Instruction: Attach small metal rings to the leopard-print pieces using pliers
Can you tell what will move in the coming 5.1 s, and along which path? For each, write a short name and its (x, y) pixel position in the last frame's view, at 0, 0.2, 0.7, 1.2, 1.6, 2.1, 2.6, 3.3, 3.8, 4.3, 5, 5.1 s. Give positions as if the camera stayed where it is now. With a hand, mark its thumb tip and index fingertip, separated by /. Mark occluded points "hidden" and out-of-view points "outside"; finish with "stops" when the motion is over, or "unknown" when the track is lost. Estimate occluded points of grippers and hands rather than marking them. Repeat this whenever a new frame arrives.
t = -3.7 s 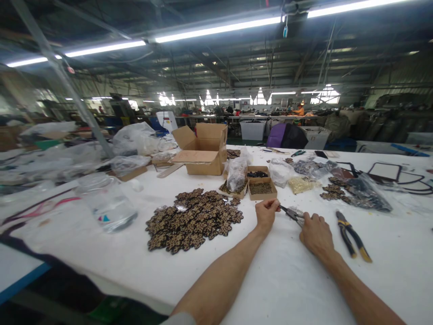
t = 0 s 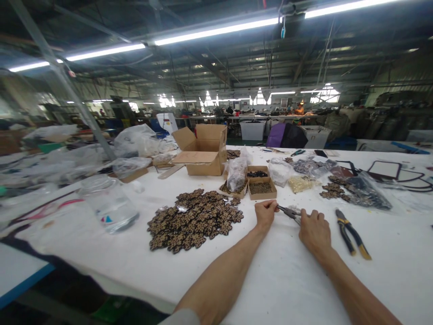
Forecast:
needle-nose pliers: (292, 213) (295, 213) (309, 210) (308, 210) (304, 213) (304, 216) (305, 217) (303, 206) (303, 220) (315, 202) stops
small metal ring: (277, 206) (278, 204) (276, 205) (277, 205) (282, 207) (285, 208) (287, 210) (300, 213) (303, 225) (303, 218) stops
left hand: (277, 201)/(278, 201) (278, 200)/(279, 202) (274, 200)/(272, 201) (273, 202)/(272, 200) (277, 202)/(277, 201) (283, 206)/(282, 205) (280, 204)/(281, 203) (288, 209)/(295, 207) (290, 211)/(301, 215) (300, 219)/(305, 213) (305, 216)/(302, 217) (306, 216)/(302, 218)
right hand: (309, 222)/(306, 215) (312, 222)/(309, 214) (324, 223)/(324, 214) (323, 224)/(322, 215) (319, 225)/(318, 216) (320, 226)/(319, 220) (318, 228)/(316, 220) (308, 218)/(308, 216) (308, 229)/(305, 226) (304, 214)/(307, 215) stops

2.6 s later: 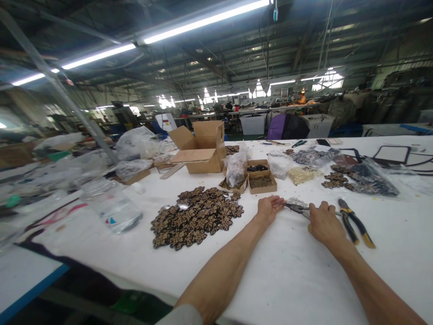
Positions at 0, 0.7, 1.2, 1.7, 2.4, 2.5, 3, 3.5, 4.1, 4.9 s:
needle-nose pliers: (302, 209) (300, 198) (300, 213) (312, 194) (312, 195) (312, 195) (309, 194) (310, 198) (294, 204) (294, 205)
small metal ring: (284, 203) (297, 205) (300, 218) (299, 210) (297, 211) (297, 211) (297, 211) (284, 202) (274, 193) (274, 190)
left hand: (277, 197)/(278, 197) (284, 202)/(291, 200) (286, 205)/(298, 208) (296, 212)/(302, 206) (301, 208)/(299, 210) (302, 209)/(300, 210) (298, 209)/(297, 211) (283, 198)/(283, 199) (274, 191)/(273, 191) (275, 192)/(276, 192)
right hand: (316, 220)/(315, 212) (306, 210)/(306, 209) (306, 221)/(303, 218) (301, 206)/(304, 208) (299, 207)/(303, 211) (299, 208)/(303, 211) (298, 207)/(302, 211) (307, 208)/(304, 199) (308, 219)/(297, 200) (306, 218)/(295, 201)

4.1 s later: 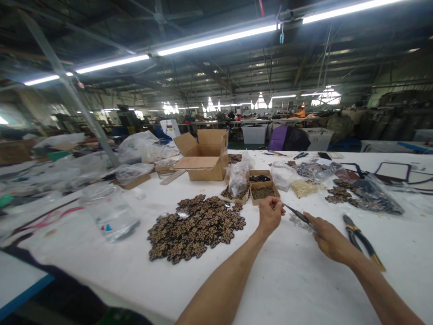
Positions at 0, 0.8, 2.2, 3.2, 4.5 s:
small metal ring: (282, 205) (283, 203) (288, 205) (285, 209) (289, 210)
left hand: (282, 203)/(282, 203) (284, 204)/(284, 205) (289, 208)/(288, 202) (285, 211)/(289, 209) (286, 211)/(292, 209)
right hand: (317, 235)/(306, 214) (315, 234)/(304, 214) (319, 237)/(303, 212) (324, 240)/(304, 216) (330, 240)/(313, 220)

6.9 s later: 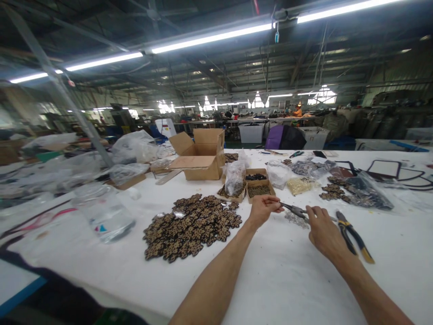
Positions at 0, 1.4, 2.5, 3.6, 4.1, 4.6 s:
needle-nose pliers: (299, 212) (298, 212) (298, 215) (278, 217) (281, 219) (287, 224)
left hand: (281, 205)/(280, 201) (280, 207)/(279, 202) (278, 209)/(279, 204) (278, 206)/(284, 216) (278, 204)/(281, 212) (273, 205)/(274, 215)
right hand: (318, 228)/(306, 208) (319, 226)/(305, 205) (315, 230)/(303, 213) (293, 236)/(284, 217) (299, 235)/(293, 223) (307, 233)/(299, 226)

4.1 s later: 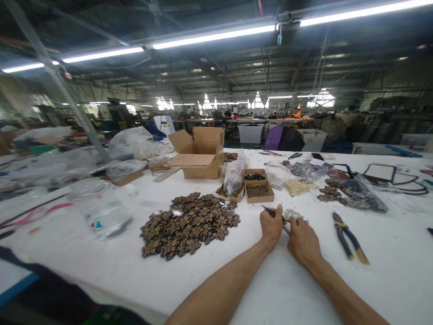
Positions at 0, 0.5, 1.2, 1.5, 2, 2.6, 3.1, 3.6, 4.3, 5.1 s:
needle-nose pliers: (279, 219) (285, 225) (285, 225) (285, 225) (284, 225) (285, 226) (284, 224) (295, 216) (296, 215) (311, 208)
left hand: (277, 204)/(280, 213) (272, 206)/(272, 215) (273, 210)/(273, 217) (274, 210)/(274, 218) (274, 211)/(274, 217) (274, 212)/(274, 217) (273, 208)/(275, 216) (269, 207)/(271, 206) (275, 210)/(276, 206) (269, 212)/(268, 212)
right hand: (297, 236)/(291, 224) (305, 234)/(297, 227) (304, 235)/(297, 229) (304, 234)/(297, 229) (304, 234)/(297, 229) (304, 235)/(298, 230) (304, 235)/(298, 227) (314, 229)/(307, 216) (315, 223)/(307, 208) (330, 226)/(324, 204)

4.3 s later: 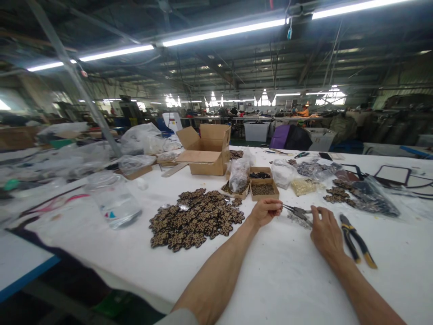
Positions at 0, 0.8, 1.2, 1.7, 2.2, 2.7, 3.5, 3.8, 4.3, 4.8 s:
needle-nose pliers: (302, 213) (317, 207) (320, 208) (322, 209) (315, 211) (314, 212) (304, 217) stops
left hand: (280, 207)/(282, 204) (274, 209)/(274, 209) (267, 197)/(268, 197) (299, 223)/(299, 223) (300, 225)/(300, 226) (295, 230)/(295, 222) (282, 206)/(277, 204) stops
right hand: (322, 223)/(313, 207) (337, 226)/(332, 204) (338, 225)/(335, 204) (339, 226)/(336, 205) (333, 228)/(329, 207) (332, 228)/(328, 208) (325, 231)/(314, 212) stops

